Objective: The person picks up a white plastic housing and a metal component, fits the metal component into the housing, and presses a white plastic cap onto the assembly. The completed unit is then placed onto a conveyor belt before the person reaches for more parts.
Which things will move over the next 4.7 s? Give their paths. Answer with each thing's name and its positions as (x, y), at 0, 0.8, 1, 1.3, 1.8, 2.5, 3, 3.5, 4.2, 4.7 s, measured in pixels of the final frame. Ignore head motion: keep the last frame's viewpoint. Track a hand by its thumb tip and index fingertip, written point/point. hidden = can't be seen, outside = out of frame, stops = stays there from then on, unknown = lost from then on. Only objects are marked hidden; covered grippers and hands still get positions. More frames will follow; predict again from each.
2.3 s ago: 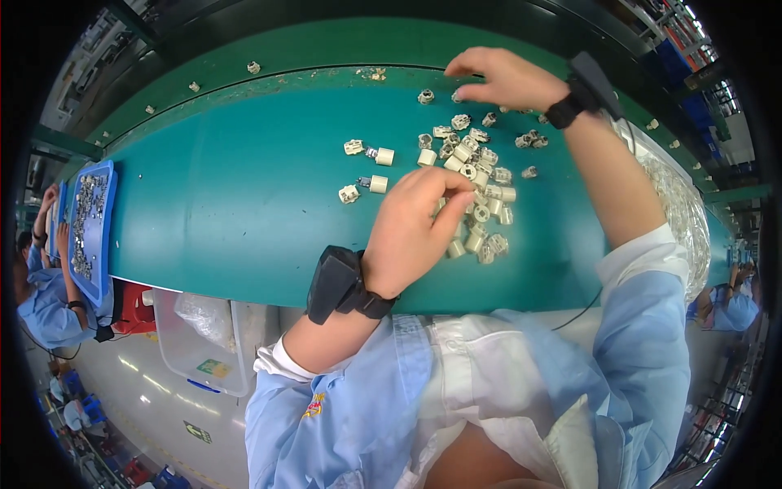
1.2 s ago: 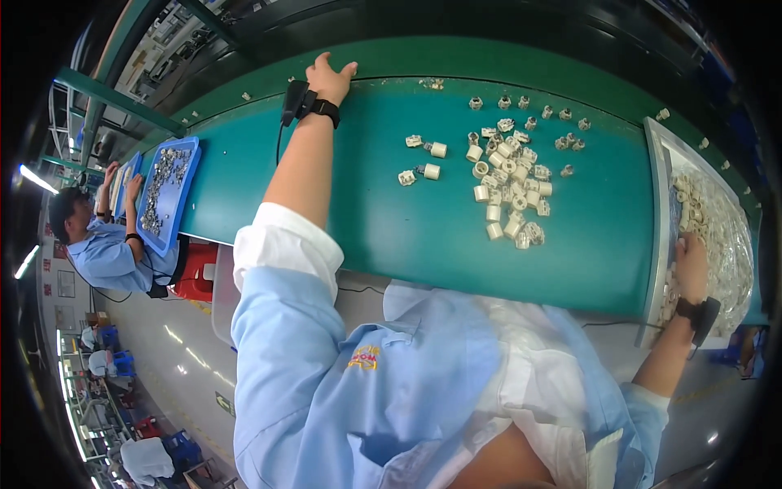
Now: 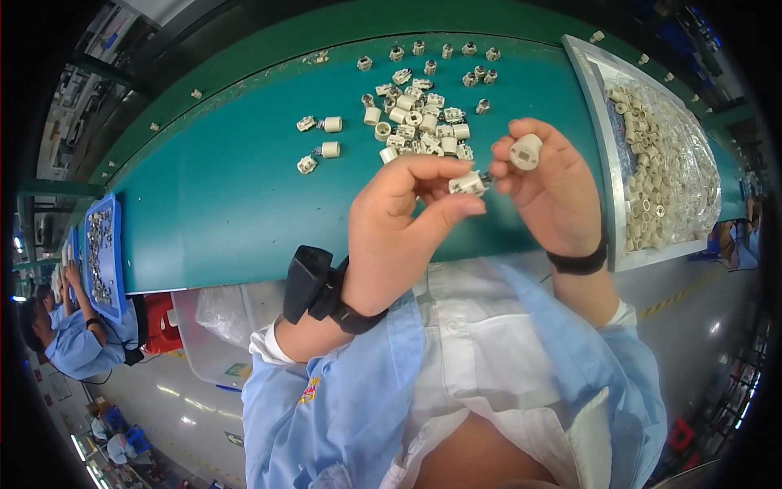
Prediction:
white socket housing with metal insert: (468, 185) (447, 191) (451, 196) (457, 194) (462, 205) (460, 203) (448, 200) (448, 195) (457, 191) outside
white cylindrical plastic cap: (525, 152) (496, 181) (496, 188) (493, 187) (488, 199) (480, 197) (463, 192) (453, 186) (464, 184) outside
left hand: (472, 206)/(461, 171) (454, 206)/(448, 167) (458, 213)/(451, 172) (455, 213)/(447, 180) (446, 220)/(446, 198) (451, 218)/(448, 198) (444, 220)/(433, 197) (435, 213)/(430, 194) (440, 208)/(430, 177) (388, 133)/(376, 119)
right hand: (552, 151)/(517, 123) (504, 201)/(504, 156) (505, 210)/(502, 168) (502, 212)/(502, 168) (496, 217)/(489, 179) (488, 216)/(484, 178) (474, 212)/(466, 173) (472, 205)/(463, 169) (475, 199)/(455, 168) (451, 4)/outside

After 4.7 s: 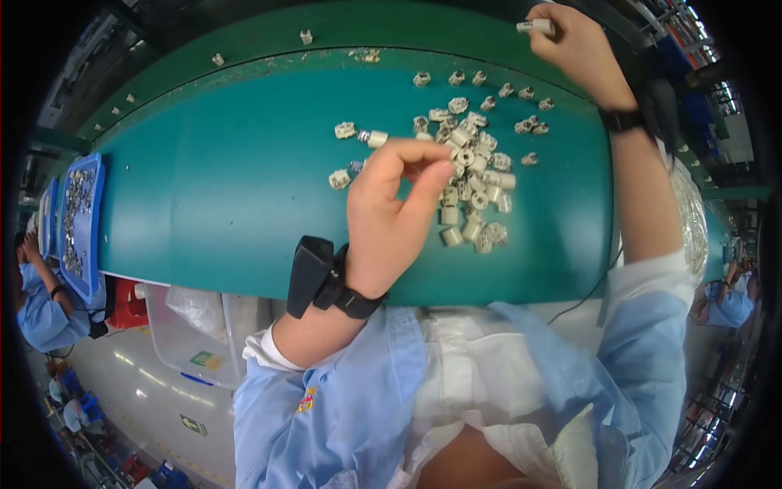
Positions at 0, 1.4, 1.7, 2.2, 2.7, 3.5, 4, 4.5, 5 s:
white socket housing with metal insert: (524, 27) (581, 66) stops
white cylindrical plastic cap: (542, 26) (584, 60) stops
white socket housing with metal insert: (307, 37) (333, 24) (438, 78) (519, 259) (558, 313) (526, 305) (504, 302) (499, 298) (499, 291)
white cylindrical plastic cap: hidden hidden hidden hidden (613, 295) (539, 279) (523, 290) (512, 290) (510, 283)
left hand: (452, 174)/(443, 155) (343, 28)/(328, 23) (403, 83)/(402, 62) (474, 240)/(481, 204) (520, 297)/(527, 261) (502, 277)/(510, 261) (491, 247)/(496, 262) (492, 246)/(473, 266) (496, 248)/(472, 266)
right hand: (531, 43)/(532, 30) (645, 240)/(651, 222) (635, 223)/(642, 212) (642, 205)/(647, 195) (605, 304)/(609, 269) (534, 296)/(544, 274) (519, 297)/(530, 289) (512, 294)/(520, 294) (506, 290)/(514, 285)

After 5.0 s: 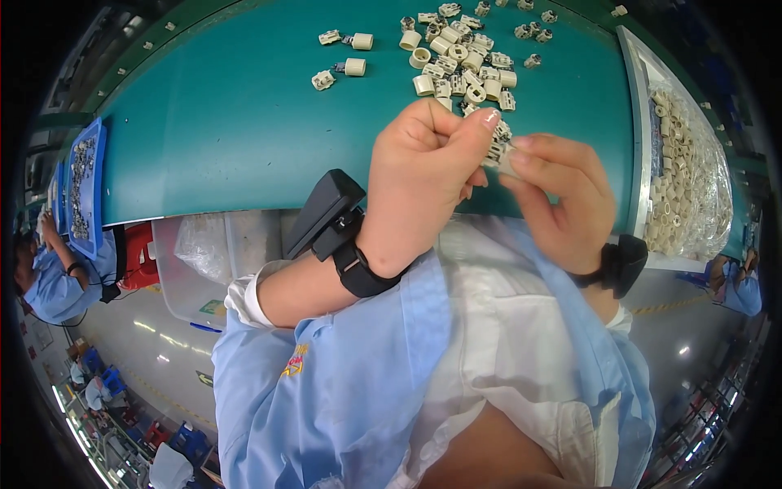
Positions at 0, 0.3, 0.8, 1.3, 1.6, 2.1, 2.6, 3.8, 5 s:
white socket housing with metal insert: (496, 153) (493, 152) (499, 139) outside outside outside outside outside (507, 91)
white cylindrical plastic cap: (513, 160) (512, 158) (525, 140) outside outside outside outside outside (559, 89)
white socket housing with metal insert: outside outside outside outside outside outside outside hidden (425, 113)
left hand: (491, 115)/(467, 140) (486, 115)/(465, 142) (485, 101)/(472, 134) outside outside outside outside (447, 3)/(471, 19) (496, 114)/(490, 101)
right hand: (512, 176)/(518, 158) (507, 175)/(513, 157) (507, 160)/(515, 121) outside outside outside outside outside (579, 97)/(554, 71)

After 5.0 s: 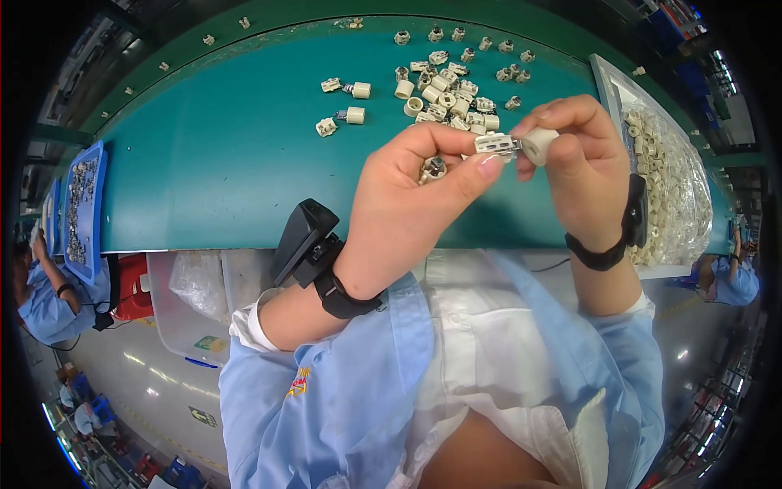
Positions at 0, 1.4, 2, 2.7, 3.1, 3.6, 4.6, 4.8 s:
white socket housing with metal insert: (496, 145) (489, 161) (468, 126) (557, 12) (573, 23) (590, 24) (671, 38) (671, 38)
white cylindrical plastic cap: (539, 145) (510, 160) (491, 123) (563, 7) (579, 17) (596, 18) (675, 34) (675, 34)
white socket housing with metal insert: (433, 170) (449, 176) (431, 146) (406, 87) (425, 80) (372, 89) (397, 51) (408, 46)
left hand: (487, 165)/(482, 152) (489, 166)/(485, 173) (476, 143)/(471, 140) (435, 82)/(436, 85) (451, 87)/(448, 80) (385, 103)/(386, 89) (397, 63)/(390, 47) (413, 66)/(404, 48)
right hand: (555, 146)/(535, 122) (528, 150)/(540, 149) (508, 137)/(500, 113) (556, 20)/(558, 14) (573, 33)/(572, 18) outside (677, 205)/(681, 189) (677, 211)/(682, 197)

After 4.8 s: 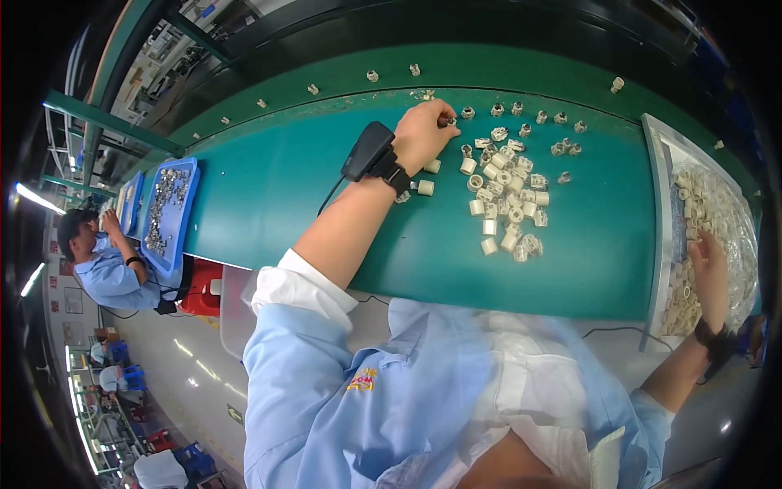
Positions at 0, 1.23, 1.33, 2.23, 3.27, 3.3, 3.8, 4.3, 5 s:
white socket housing with metal insert: (450, 121) (408, 119) stops
white socket housing with metal insert: (414, 70) (392, 75) hidden hidden (408, 139) (421, 153) (497, 252) (507, 247) (520, 254)
white socket housing with metal insert: (373, 76) (373, 76) (371, 82) (357, 126) hidden hidden (367, 135) stops
white cylindrical plastic cap: hidden hidden hidden hidden hidden hidden hidden (721, 229) (567, 241)
left hand: (457, 135)/(450, 119) (405, 85)/(394, 72) (399, 71)/(387, 58) (373, 132)/(367, 119) (409, 138)/(408, 126) (419, 157)/(420, 144) (498, 257)/(505, 233) (506, 256)/(515, 230) (515, 260)/(518, 238)
right hand: (696, 247)/(702, 232) (680, 260)/(683, 249) (681, 261)/(684, 250) (679, 250)/(683, 237) (670, 256)/(673, 243) (669, 256)/(673, 243) (680, 213)/(686, 203) (722, 234)/(720, 211) (576, 251)/(562, 216)

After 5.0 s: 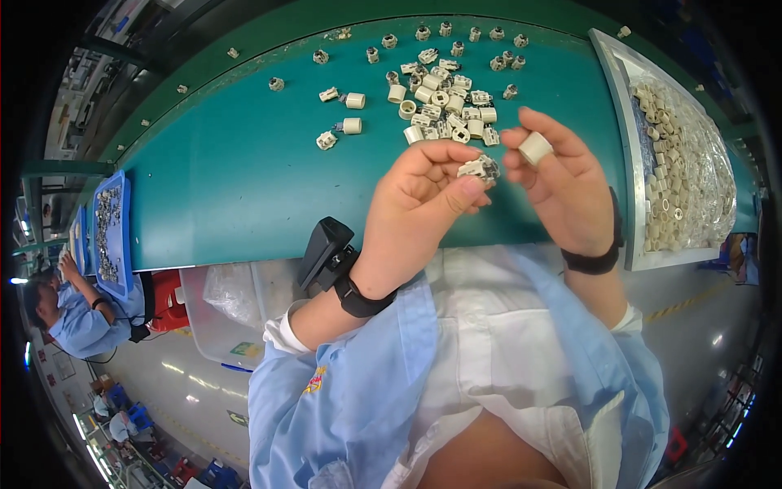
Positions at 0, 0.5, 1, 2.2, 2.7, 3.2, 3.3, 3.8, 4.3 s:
white socket housing with metal insert: (478, 170) (480, 177) (479, 186) (482, 187) (474, 186) (479, 190) (477, 190) (464, 184) outside
white cylindrical plastic cap: (535, 148) (538, 159) (530, 161) (509, 178) (514, 178) (498, 185) (496, 186) (489, 183) outside
left hand: (473, 179)/(471, 153) (477, 189)/(470, 161) (484, 200)/(483, 169) (474, 209)/(470, 176) (471, 196)/(471, 172) (457, 187)/(464, 184) (458, 187)/(466, 183) (457, 187)/(451, 174) (398, 121)/(396, 113)
right hand: (549, 157)/(523, 119) (560, 164)/(536, 139) (548, 164)/(514, 144) (517, 179)/(502, 154) (519, 179)/(509, 157) (505, 197)/(497, 162) (502, 198)/(494, 163) (483, 196)/(474, 168) outside

